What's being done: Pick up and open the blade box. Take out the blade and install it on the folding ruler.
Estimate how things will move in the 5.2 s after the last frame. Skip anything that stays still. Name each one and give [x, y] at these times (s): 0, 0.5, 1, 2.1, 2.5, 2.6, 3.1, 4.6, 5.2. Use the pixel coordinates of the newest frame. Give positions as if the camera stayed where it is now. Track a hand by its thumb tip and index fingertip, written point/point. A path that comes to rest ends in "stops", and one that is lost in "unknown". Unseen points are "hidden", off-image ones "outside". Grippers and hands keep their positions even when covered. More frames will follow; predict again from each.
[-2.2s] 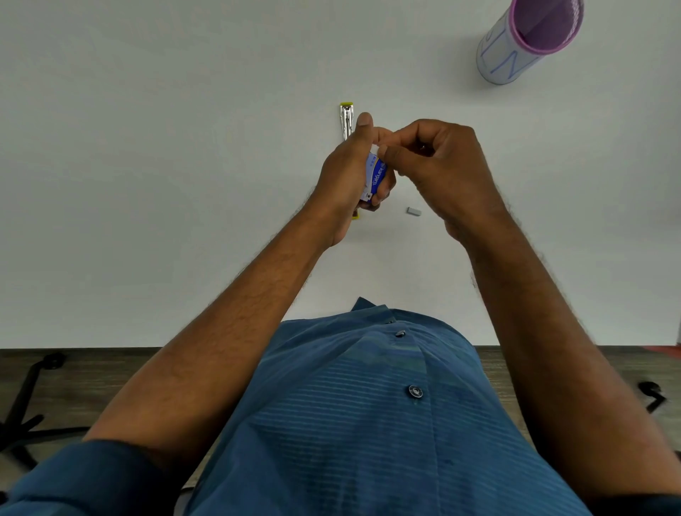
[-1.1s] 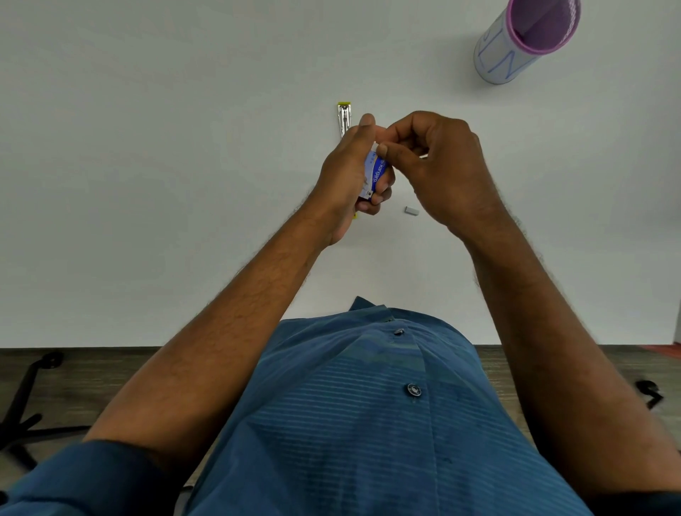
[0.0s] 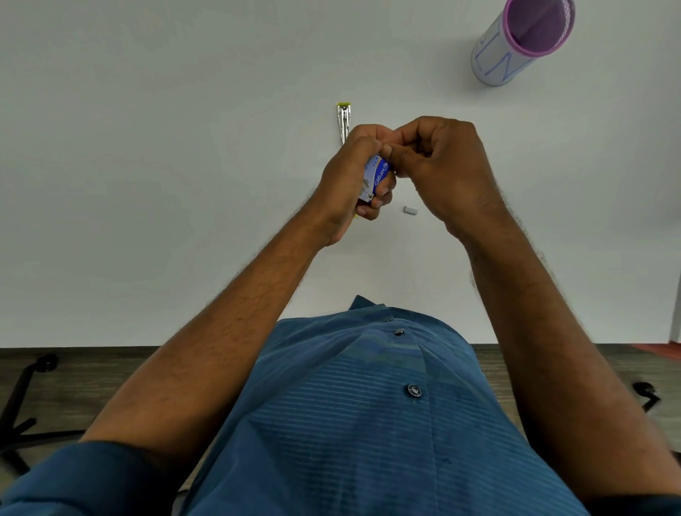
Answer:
small blue and white box: [372, 176] [376, 176] [377, 176] [380, 139] [381, 108] [390, 87] [415, 32] stops
metal stapler with yellow tips: [345, 126] [345, 126] [345, 126] [345, 126] [345, 126] [345, 126] [345, 126] [352, 169] [345, 154]
small gray strip of staples: [410, 211] [410, 211] [410, 211] [410, 211] [410, 211] [410, 211] [410, 211] [405, 194] [363, 134]
left hand: [374, 143]/[387, 174] [376, 139]/[387, 172] [374, 139]/[383, 181] [370, 112]/[389, 108] [371, 79]/[395, 75] [367, 70]/[378, 71] [317, 91]/[317, 65] [349, 171]/[335, 136] [354, 173]/[340, 137]
right hand: [386, 143]/[388, 148] [386, 150]/[387, 152] [390, 153]/[386, 152] [368, 164]/[385, 113] [374, 121]/[383, 80] [382, 109]/[391, 65] [423, 55]/[421, 12] [408, 199]/[406, 189] [367, 143]/[365, 125]

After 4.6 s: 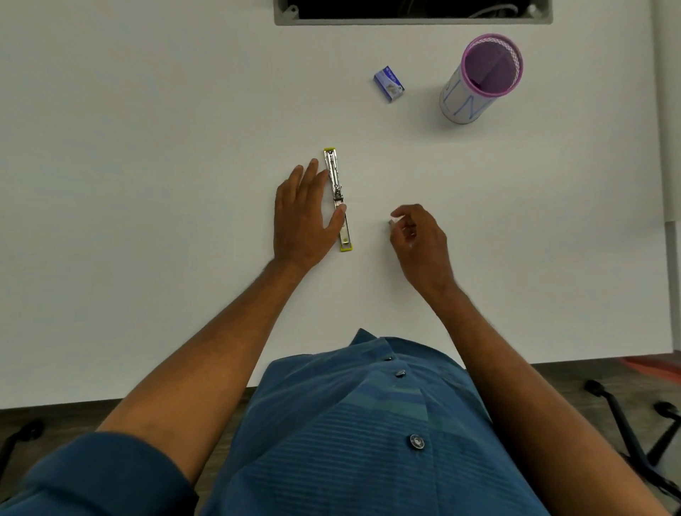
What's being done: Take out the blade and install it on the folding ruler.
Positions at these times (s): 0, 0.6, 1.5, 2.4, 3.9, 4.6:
metal stapler with yellow tips: [338, 199] [335, 191] [331, 191] [330, 189] [331, 179] [331, 179]
small gray strip of staples: [393, 223] [348, 172] [341, 179] hidden hidden hidden
right hand: [396, 228]/[394, 219] [353, 180]/[350, 165] [347, 184]/[339, 167] [366, 183]/[347, 169] [343, 167]/[345, 163] [344, 162]/[347, 160]

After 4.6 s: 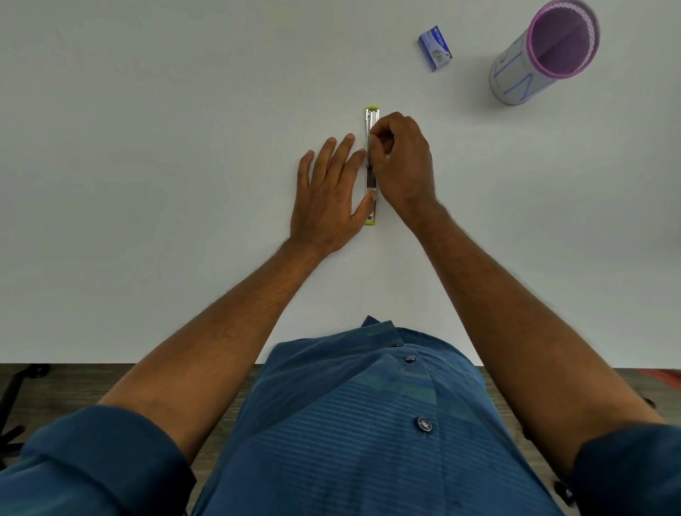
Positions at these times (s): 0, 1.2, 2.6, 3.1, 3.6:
metal stapler with yellow tips: [371, 168] [401, 161] [475, 133] [465, 127] [401, 171]
left hand: [372, 189]/[355, 150] [401, 171]/[402, 199] [352, 171]/[340, 135] stops
right hand: [375, 139]/[379, 136] [399, 138]/[407, 104] [506, 91]/[445, 122] [498, 89]/[425, 113] [394, 181]/[403, 160]

